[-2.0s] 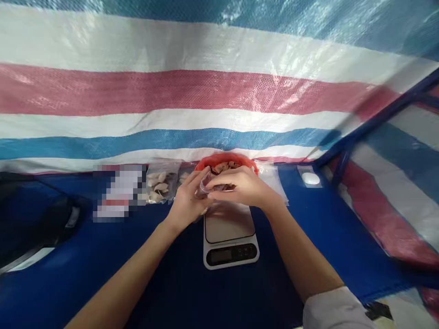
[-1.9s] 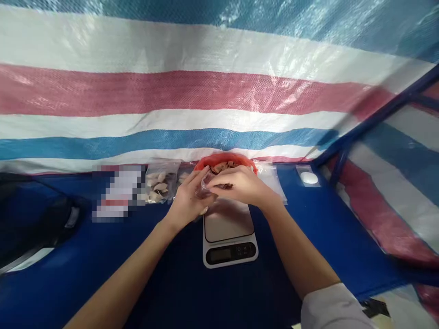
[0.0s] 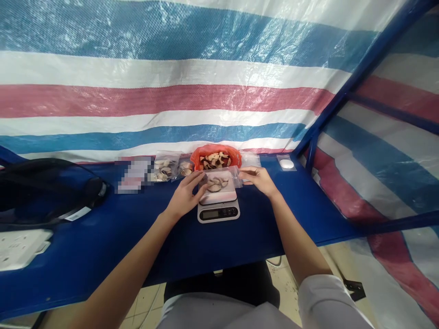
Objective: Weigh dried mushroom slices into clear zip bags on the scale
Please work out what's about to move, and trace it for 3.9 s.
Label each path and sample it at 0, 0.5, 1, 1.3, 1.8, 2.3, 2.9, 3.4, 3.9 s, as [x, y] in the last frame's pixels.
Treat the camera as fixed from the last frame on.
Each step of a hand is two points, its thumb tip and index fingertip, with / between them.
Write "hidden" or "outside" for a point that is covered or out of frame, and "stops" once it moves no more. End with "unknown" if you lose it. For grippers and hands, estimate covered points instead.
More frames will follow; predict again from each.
left hand: [206, 185]/[207, 174] [192, 196]/[193, 183] unknown
right hand: [238, 175]/[238, 171] [243, 188]/[240, 179] [243, 189]/[240, 179] [243, 189]/[240, 180] [243, 189]/[241, 180] [238, 175]/[238, 170] [235, 179]/[235, 175] [227, 166]/[224, 163] [230, 156]/[229, 153]

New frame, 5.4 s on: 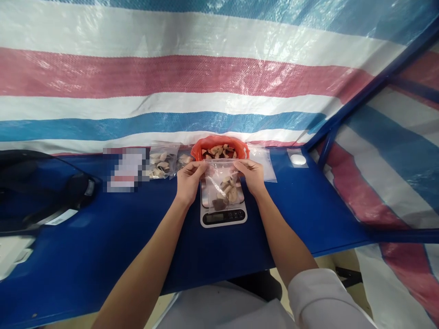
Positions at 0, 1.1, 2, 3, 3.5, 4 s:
left hand: [207, 164]/[206, 166] [209, 166]/[208, 167] [214, 168]/[212, 168] [217, 170]/[215, 170] stops
right hand: [234, 162]/[233, 164] [233, 164]/[232, 166] [228, 166]/[226, 167] [226, 168]/[225, 171] stops

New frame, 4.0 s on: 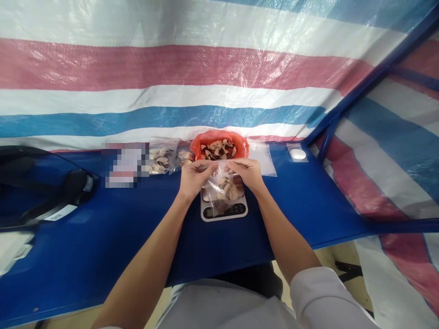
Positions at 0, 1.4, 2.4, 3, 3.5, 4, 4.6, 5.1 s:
clear zip bag of mushroom slices: [222, 187] [225, 187] [222, 186] [211, 176] [182, 156] [177, 154] [179, 150] [181, 150]
left hand: [219, 166]/[216, 165] [215, 163]/[215, 167] [215, 162]/[214, 164] [193, 152]/[196, 153] [157, 153]/[162, 152] [159, 159]/[164, 158] [165, 160]/[169, 153] [172, 160]/[175, 153]
right hand: [227, 163]/[226, 166] [226, 162]/[226, 165] [229, 162]/[227, 166] [211, 168]/[209, 163] [182, 144]/[181, 145] unknown

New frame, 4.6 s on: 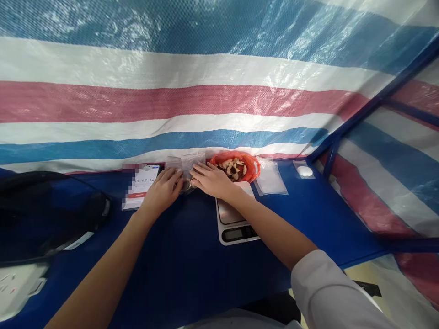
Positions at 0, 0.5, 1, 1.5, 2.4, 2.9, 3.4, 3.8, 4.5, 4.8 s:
clear zip bag of mushroom slices: [193, 169] [202, 173] [217, 190] stops
clear zip bag: hidden hidden hidden hidden hidden [269, 176] [267, 176] [275, 181] [245, 199] [234, 189]
left hand: [183, 180]/[185, 173] [192, 181]/[193, 174] [211, 203]/[209, 194] [212, 208]/[209, 193] [212, 206]/[210, 194] [213, 206]/[210, 192] [212, 205]/[212, 193] [217, 201]/[215, 192] [237, 194]/[234, 191] [224, 183]/[218, 182]
right hand: [192, 181]/[190, 173] [205, 181]/[200, 173] [263, 194]/[259, 186] [262, 198]/[259, 187] [263, 197]/[260, 188] [264, 185]/[261, 178] [273, 180]/[269, 178] [285, 184]/[276, 180] [258, 188]/[249, 185] [256, 181]/[243, 180]

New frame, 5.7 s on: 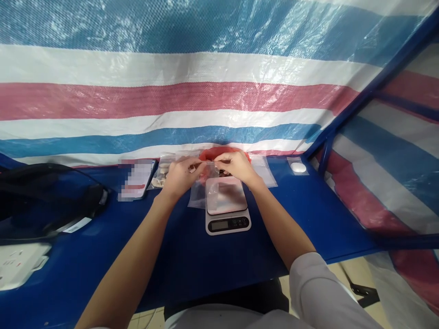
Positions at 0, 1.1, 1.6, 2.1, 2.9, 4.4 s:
clear zip bag: [204, 186] [202, 186] [203, 186] [207, 180] [210, 177] [201, 174]
left hand: [206, 164]/[203, 169] [211, 165]/[209, 175] [213, 168]/[210, 180] [202, 171]/[198, 179] [221, 177]/[212, 156] [214, 170]/[207, 155]
right hand: [216, 164]/[213, 166] [213, 168]/[213, 172] [214, 170]/[217, 178] [221, 168]/[222, 171] [221, 166]/[220, 170] [230, 161]/[226, 160]

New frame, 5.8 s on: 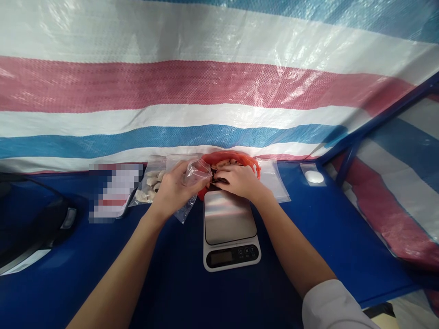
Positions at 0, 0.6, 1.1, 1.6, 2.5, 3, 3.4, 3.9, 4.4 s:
clear zip bag: [193, 186] [193, 187] [193, 186] [194, 186] [203, 194] [205, 195] [198, 189] stops
left hand: [210, 178]/[203, 161] [211, 178]/[204, 162] [210, 177]/[204, 162] [210, 178]/[206, 163] [223, 191]/[222, 173] [224, 191]/[222, 170] [216, 182]/[213, 170] stops
right hand: [216, 181]/[214, 180] [221, 178]/[217, 178] [224, 175]/[218, 175] [223, 173]/[217, 171] [219, 175]/[213, 171] [215, 182]/[208, 177] [236, 171]/[230, 171] [231, 178]/[230, 185] [236, 177]/[232, 182]

